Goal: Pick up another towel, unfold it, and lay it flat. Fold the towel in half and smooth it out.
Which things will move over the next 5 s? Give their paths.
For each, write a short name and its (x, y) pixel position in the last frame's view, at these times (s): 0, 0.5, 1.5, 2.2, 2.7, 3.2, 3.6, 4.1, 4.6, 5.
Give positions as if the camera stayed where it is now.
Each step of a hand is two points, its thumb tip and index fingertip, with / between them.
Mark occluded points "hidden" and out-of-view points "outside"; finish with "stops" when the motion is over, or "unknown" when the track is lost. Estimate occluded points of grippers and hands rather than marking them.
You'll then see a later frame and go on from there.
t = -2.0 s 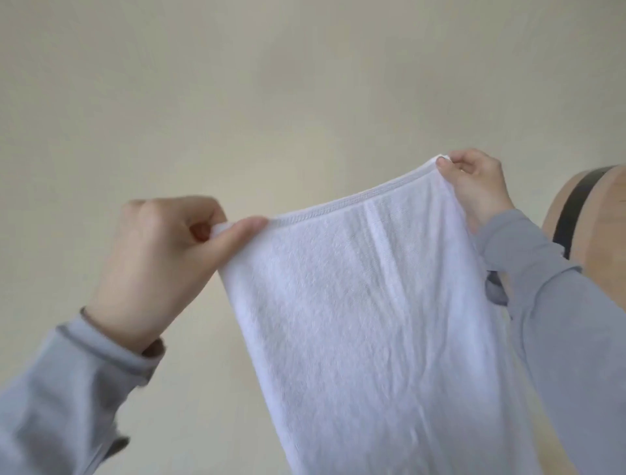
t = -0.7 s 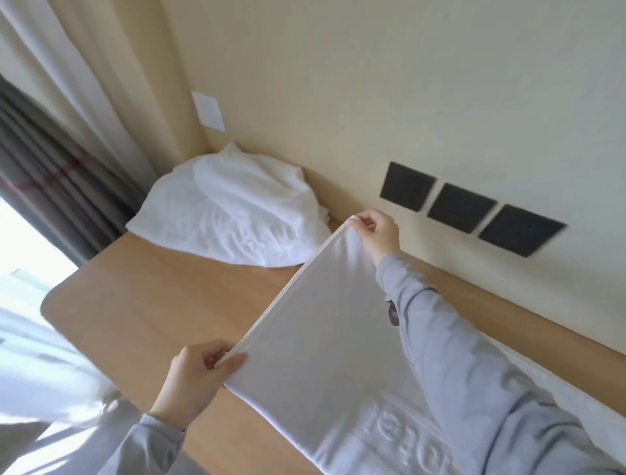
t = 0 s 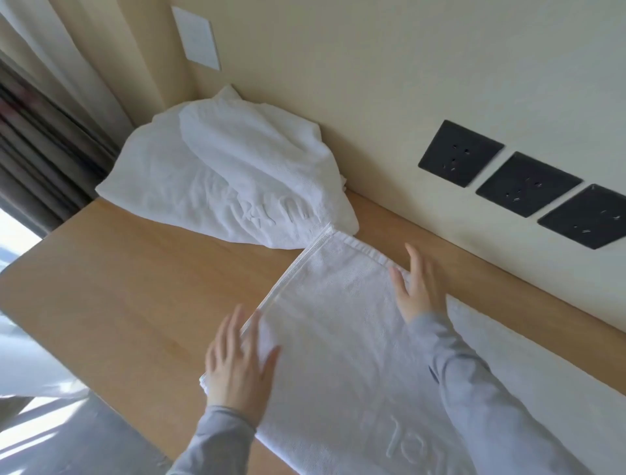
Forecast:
white hotel towel: (401, 392) (432, 396) (432, 396) (432, 396) (432, 396) (399, 386) (404, 387) (405, 390) (399, 393) (428, 406)
left hand: (275, 337)/(256, 320) (358, 359)/(341, 321) (392, 335)/(375, 298) (367, 405)/(351, 358) (277, 359)/(266, 345) (266, 357)/(268, 364) (274, 355)/(265, 367) (261, 360)/(263, 377) (266, 361)/(250, 392) (329, 369)/(318, 337)
right hand: (392, 266)/(405, 248) (433, 343)/(443, 326) (460, 358)/(469, 339) (463, 366)/(473, 334) (351, 301)/(338, 282) (317, 284)/(322, 283) (327, 293)/(331, 277) (313, 274)/(324, 261) (318, 274)/(342, 255) (327, 298)/(324, 268)

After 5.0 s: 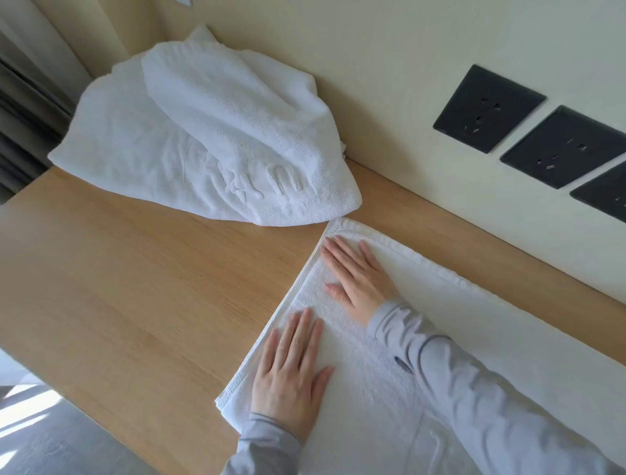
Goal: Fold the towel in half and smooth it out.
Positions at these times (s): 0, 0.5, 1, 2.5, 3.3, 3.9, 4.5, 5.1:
white hotel towel: (421, 377) (421, 377) (421, 377) (421, 377) (421, 377) (458, 402) (528, 459) outside
left hand: (328, 361)/(316, 324) (327, 359)/(312, 321) (329, 361)/(313, 320) (462, 394)/(444, 345) (474, 402)/(448, 346) outside outside outside
right hand: (325, 281)/(322, 247) (314, 306)/(313, 268) (407, 289)/(424, 254) outside outside outside outside outside

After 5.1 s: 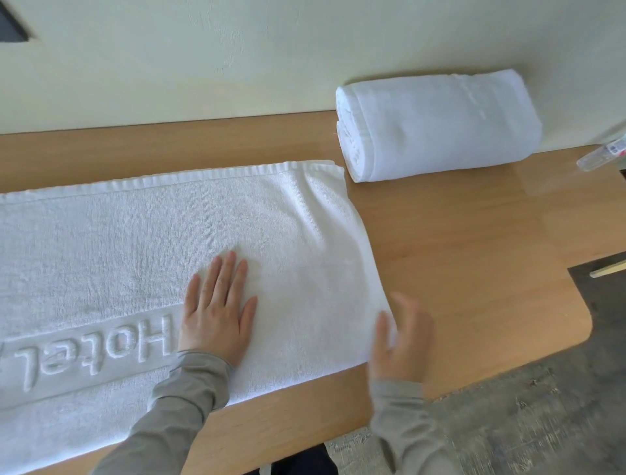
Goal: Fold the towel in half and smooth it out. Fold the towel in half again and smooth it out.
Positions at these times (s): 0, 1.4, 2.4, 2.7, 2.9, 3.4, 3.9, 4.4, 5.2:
white hotel towel: (137, 299) (142, 295) (123, 295) (123, 295) (123, 295) (123, 295) (123, 295) (133, 299) (143, 292)
left hand: (251, 295)/(238, 263) (250, 290)/(239, 264) (250, 295)/(240, 263) (251, 294)/(241, 263) (250, 295)/(240, 265) (246, 285)/(234, 259) (276, 335)/(223, 367) (335, 336)/(344, 347) (436, 316)/(361, 314)
right hand: (383, 308)/(392, 292) (309, 166)/(306, 149) (323, 193)/(333, 167) (315, 284)/(320, 257) (341, 279)/(352, 249) (347, 280)/(353, 266) (328, 186)/(312, 158) (311, 166)/(307, 148) (288, 140)/(282, 135)

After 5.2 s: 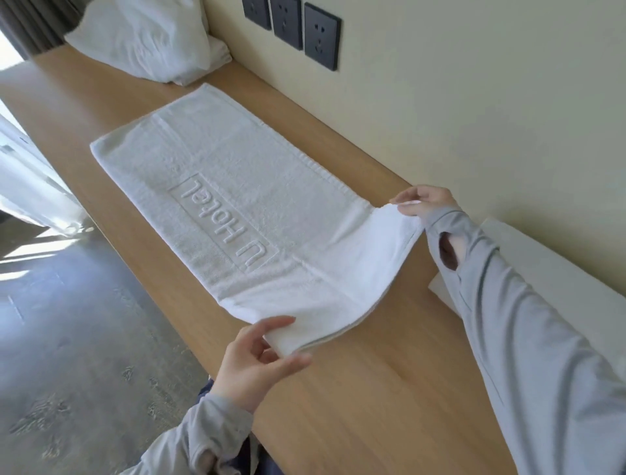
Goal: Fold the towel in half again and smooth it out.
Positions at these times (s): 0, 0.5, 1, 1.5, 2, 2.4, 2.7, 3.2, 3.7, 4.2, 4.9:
white hotel towel: (254, 211) (244, 204) (196, 169) (205, 174) (209, 165) (214, 170) (203, 161) (197, 157) (198, 159) (187, 148) (193, 158)
left hand: (322, 367)/(300, 323) (190, 248)/(163, 279) (69, 143)/(52, 149) (98, 139)/(102, 144) (118, 124)/(125, 129) (138, 145)/(126, 142) (119, 127)/(108, 131) (115, 126)/(108, 141) (125, 132)/(116, 140) (114, 122)/(104, 132) (150, 140)/(151, 131)
right hand: (399, 209)/(396, 201) (357, 147)/(356, 142) (237, 27)/(244, 38) (207, 67)/(212, 75) (207, 82)/(207, 77) (184, 109)/(182, 102) (182, 96)/(184, 92) (187, 104)/(183, 96) (184, 96)/(186, 95) (175, 81)/(186, 82) (161, 125)/(160, 115)

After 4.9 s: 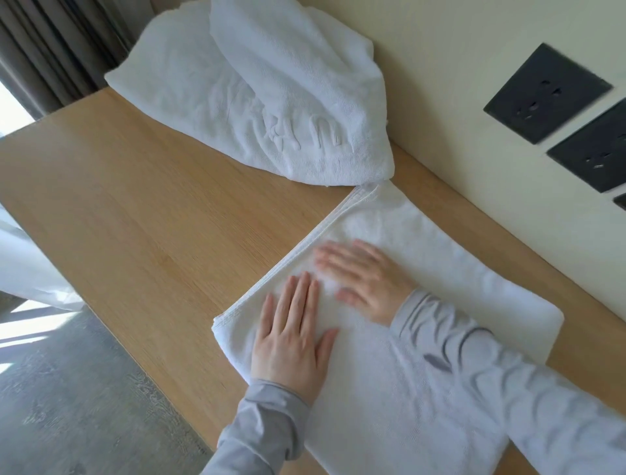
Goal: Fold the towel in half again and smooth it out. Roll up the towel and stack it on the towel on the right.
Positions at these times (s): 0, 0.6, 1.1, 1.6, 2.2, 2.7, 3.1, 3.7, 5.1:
white hotel towel: (391, 328) (391, 328) (391, 328) (391, 328) (391, 328) (381, 349) (437, 379) (510, 463) outside
left hand: (329, 325)/(307, 287) (324, 323)/(281, 274) (328, 323)/(282, 272) (439, 433)/(373, 387) (440, 435)/(381, 378) (294, 378)/(291, 388) (337, 337)/(325, 355) (483, 413)/(467, 347) (506, 392)/(512, 386)
right hand: (333, 284)/(317, 255) (338, 248)/(347, 216) (451, 269)/(465, 237) (463, 360)/(452, 318) (529, 324)/(528, 293) (432, 248)/(447, 236) (538, 311)/(557, 300) outside outside

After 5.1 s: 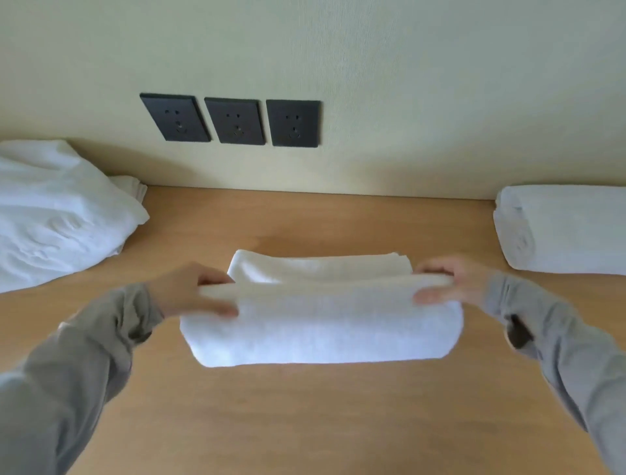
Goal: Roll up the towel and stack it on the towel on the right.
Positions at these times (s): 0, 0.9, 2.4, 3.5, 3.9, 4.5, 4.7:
white hotel towel: (323, 313) (319, 297) (321, 297) (314, 292) (341, 294) (608, 228) outside
left hand: (238, 308)/(242, 301) (244, 248)/(237, 265) (274, 281)/(257, 245) (259, 294)/(253, 307) (279, 289)/(273, 300) (543, 221)/(503, 235) outside
right hand: (411, 307)/(407, 287) (394, 252)/(405, 248) (379, 273)/(387, 248) unknown

